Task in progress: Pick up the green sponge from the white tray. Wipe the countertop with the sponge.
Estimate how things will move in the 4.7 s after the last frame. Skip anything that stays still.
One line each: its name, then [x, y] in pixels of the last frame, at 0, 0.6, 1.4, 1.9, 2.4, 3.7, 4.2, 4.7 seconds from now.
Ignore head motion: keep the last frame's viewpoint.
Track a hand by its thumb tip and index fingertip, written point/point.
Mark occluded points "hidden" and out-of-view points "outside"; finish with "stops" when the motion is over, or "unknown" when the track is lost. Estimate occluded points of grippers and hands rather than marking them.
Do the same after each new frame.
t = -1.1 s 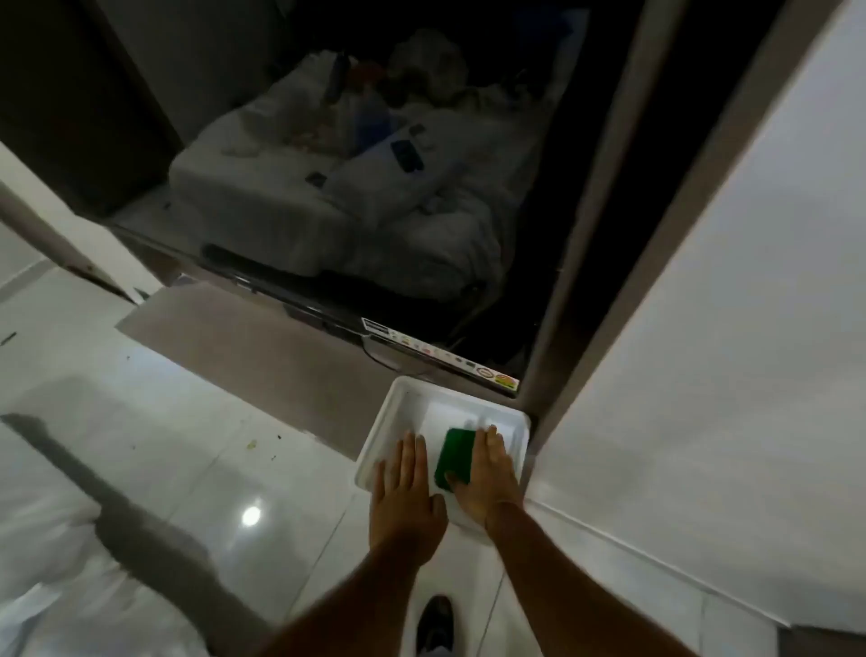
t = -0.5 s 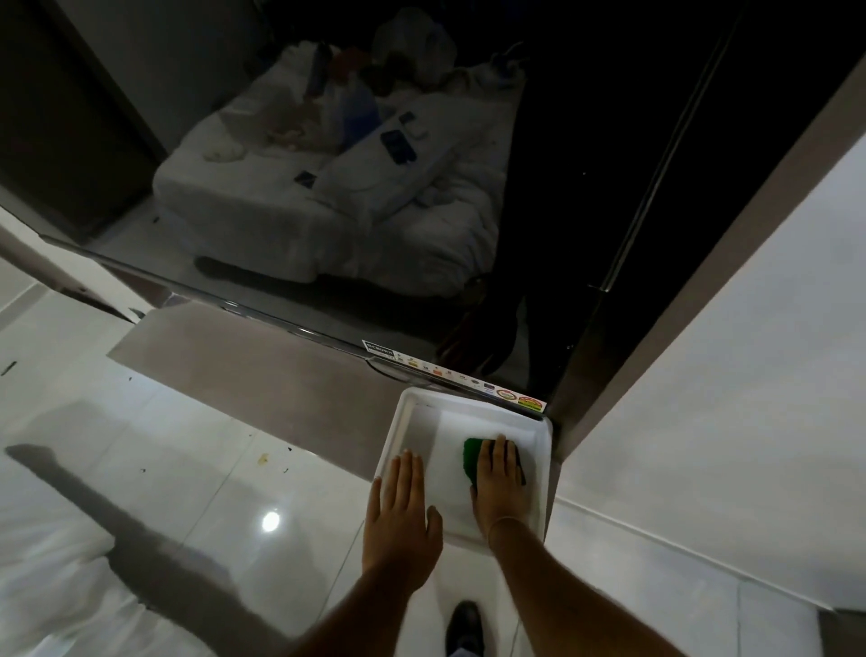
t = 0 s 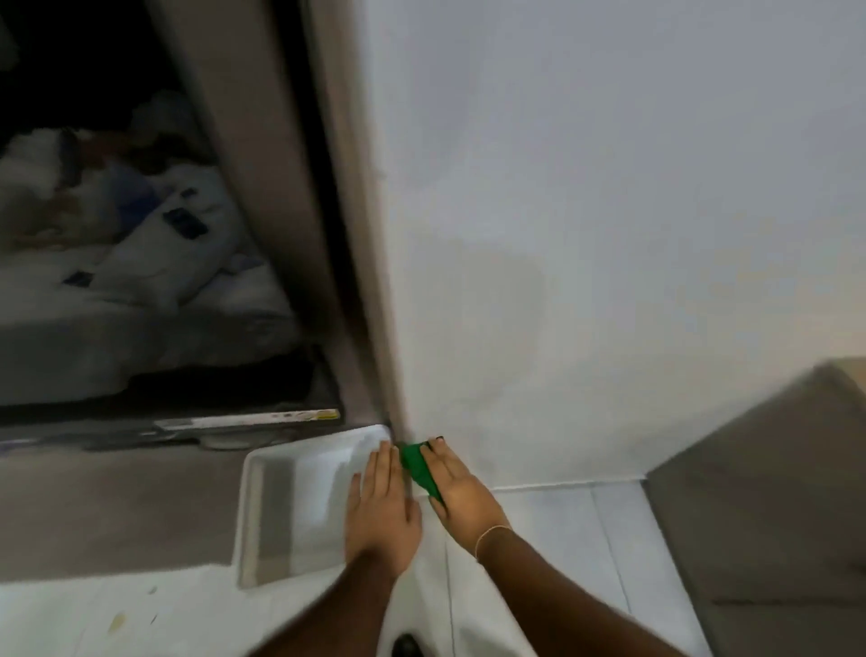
green sponge: [424, 466] outside outside outside outside outside outside outside
left hand: [410, 492]/[390, 443] outside outside outside outside outside outside outside
right hand: [432, 488]/[427, 442] outside outside outside outside outside outside outside

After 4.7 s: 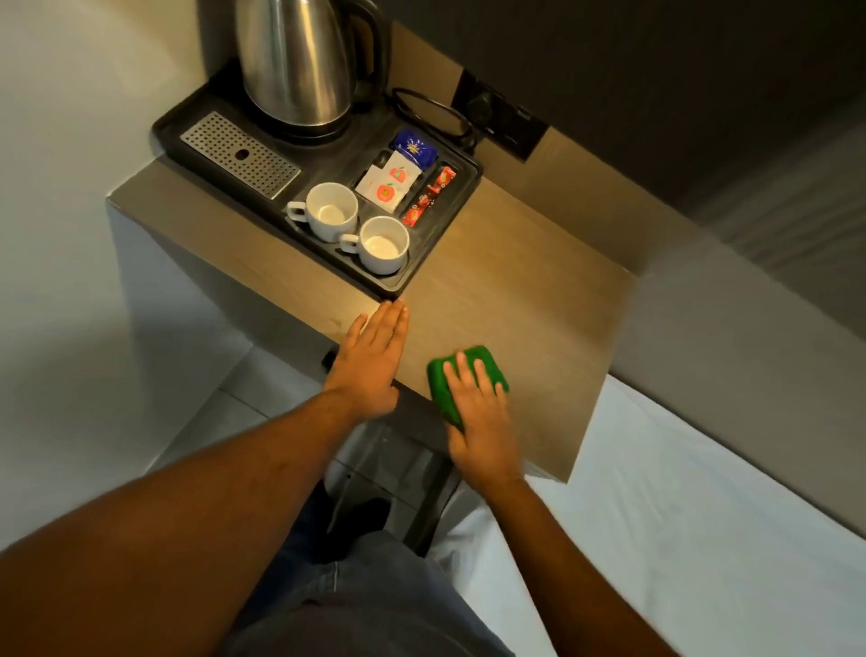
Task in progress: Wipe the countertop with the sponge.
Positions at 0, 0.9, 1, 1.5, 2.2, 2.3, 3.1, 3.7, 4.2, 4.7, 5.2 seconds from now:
green sponge: [467, 382] [590, 361] [615, 319] [535, 248] [511, 316] [444, 343] [542, 400] [488, 271] [407, 353] [154, 409] outside
left hand: [394, 387]/[402, 307] [393, 392]/[402, 307] [391, 392]/[403, 307] [393, 395]/[403, 308] [391, 394]/[404, 306] [389, 392]/[404, 306] [393, 395]/[405, 306] [396, 392]/[403, 302] [358, 398]/[361, 315] [137, 558]/[45, 497] outside
right hand: [449, 416]/[447, 358] [559, 362]/[586, 342] [587, 314]/[617, 301] [503, 248]/[531, 226] [480, 321]/[509, 293] [411, 361]/[432, 319] [517, 416]/[530, 377] [461, 282]/[481, 249] [383, 399]/[388, 331] [153, 451]/[117, 390] outside

